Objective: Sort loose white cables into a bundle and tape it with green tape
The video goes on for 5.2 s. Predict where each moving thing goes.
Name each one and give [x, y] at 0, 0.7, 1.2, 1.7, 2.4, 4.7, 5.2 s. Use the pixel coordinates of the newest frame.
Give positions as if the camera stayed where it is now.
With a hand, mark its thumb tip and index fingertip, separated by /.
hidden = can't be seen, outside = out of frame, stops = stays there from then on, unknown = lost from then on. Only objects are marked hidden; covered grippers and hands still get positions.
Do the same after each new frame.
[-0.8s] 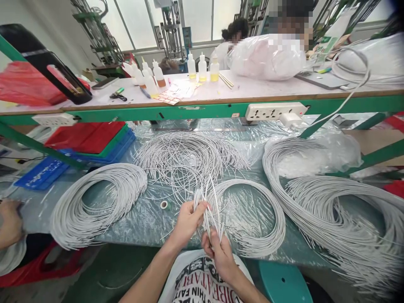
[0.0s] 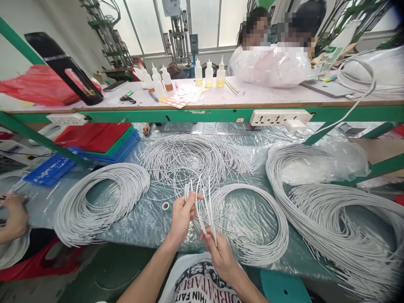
small bundle of white cables: [207, 223] [204, 225] [204, 233] [202, 231] [201, 231] [55, 267] [91, 249]
left hand: [195, 192]/[202, 199] [192, 188]/[190, 202] [184, 186]/[186, 199] [198, 192]/[205, 199] [196, 192]/[198, 204] unknown
right hand: [206, 233]/[200, 243] [206, 236]/[203, 249] [219, 228]/[209, 225] [199, 246]/[194, 260] [198, 245]/[196, 264] [141, 247]/[147, 244] [208, 223]/[206, 221]

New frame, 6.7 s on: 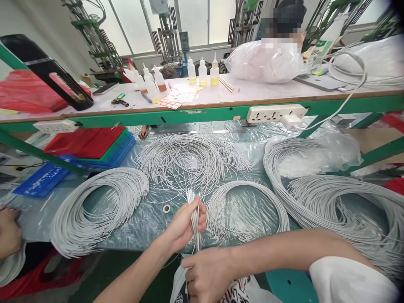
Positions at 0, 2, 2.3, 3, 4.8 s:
small bundle of white cables: [196, 236] [250, 256] [221, 229] [207, 223] [212, 244]
left hand: [201, 195]/[202, 211] [139, 250]/[129, 269] [130, 229]/[128, 234] [149, 220]/[150, 221] [165, 222]/[172, 217]

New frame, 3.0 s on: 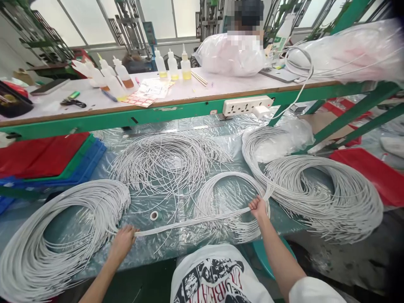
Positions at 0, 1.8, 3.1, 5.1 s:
small bundle of white cables: [199, 221] [206, 240] [210, 238] [212, 240]
left hand: [135, 233]/[136, 234] [154, 231]/[161, 223] [141, 248]/[148, 238] [173, 173]/[175, 175]

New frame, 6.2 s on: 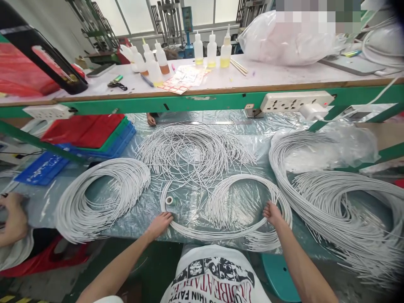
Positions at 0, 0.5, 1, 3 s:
small bundle of white cables: [216, 237] [203, 233] [207, 235] [154, 203]
left hand: [167, 222]/[172, 222] [156, 220]/[161, 220] [169, 221]/[175, 215] [185, 201]/[188, 206]
right hand: [265, 199]/[269, 207] [260, 204]/[257, 209] [260, 206]/[263, 213] [215, 138]/[220, 140]

